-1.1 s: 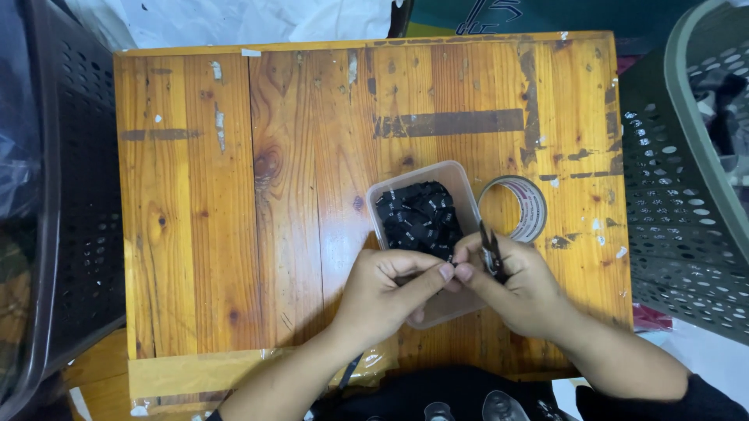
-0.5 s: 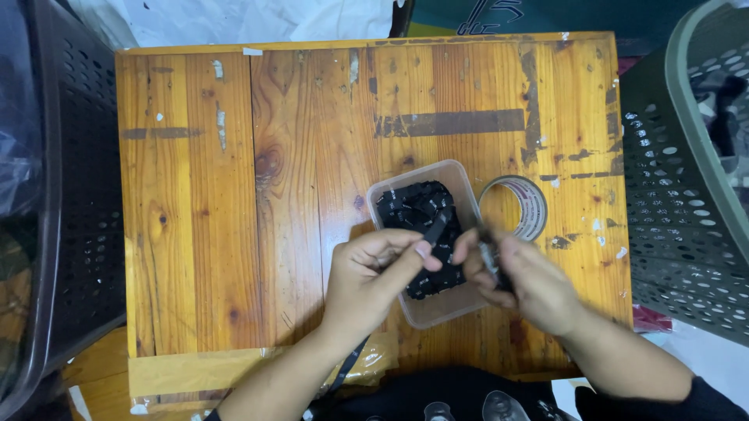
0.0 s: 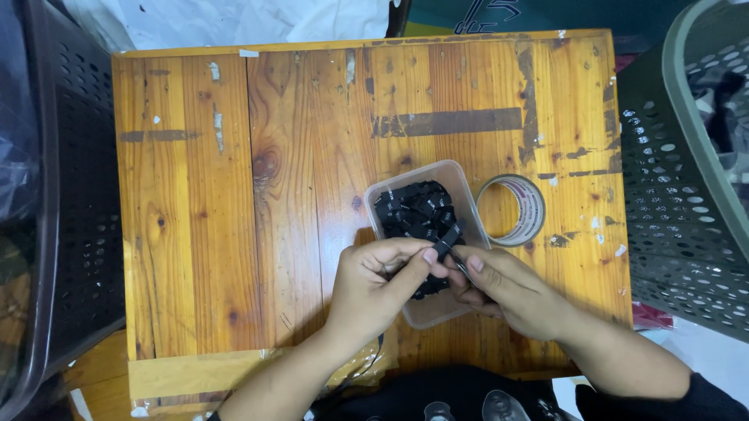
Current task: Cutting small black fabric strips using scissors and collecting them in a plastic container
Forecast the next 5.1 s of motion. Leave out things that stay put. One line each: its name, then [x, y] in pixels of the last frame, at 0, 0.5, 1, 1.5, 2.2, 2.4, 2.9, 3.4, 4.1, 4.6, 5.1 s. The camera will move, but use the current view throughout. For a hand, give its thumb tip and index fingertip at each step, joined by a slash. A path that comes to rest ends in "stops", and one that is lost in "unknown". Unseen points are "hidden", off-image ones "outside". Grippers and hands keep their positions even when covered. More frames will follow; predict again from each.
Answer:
small black thread snips: [461, 267] [458, 262] [456, 260] [454, 258] [455, 262] [477, 269] [503, 242] [482, 268] [456, 265] stops
long black fabric strip: [441, 248] [443, 248] [443, 247] [440, 249] [441, 252] [438, 254] [458, 265] [431, 237] [440, 250] stops
left hand: [434, 254]/[446, 250] [436, 255]/[448, 248] [436, 254]/[448, 247] [438, 259]/[448, 252] [436, 259]/[448, 255] [430, 256]/[442, 252] [445, 275]/[457, 270] [424, 246]/[435, 243] [433, 250]/[443, 259] [436, 251]/[446, 260] [436, 259]/[443, 265]
right hand: [472, 252]/[456, 293] [470, 250]/[465, 294] [467, 249]/[467, 294] [464, 247]/[466, 295] [467, 250]/[461, 296] [483, 252]/[459, 288] [464, 261]/[463, 252] [491, 244]/[454, 272] [470, 253]/[462, 297] [465, 252]/[461, 299] [462, 262]/[469, 296]

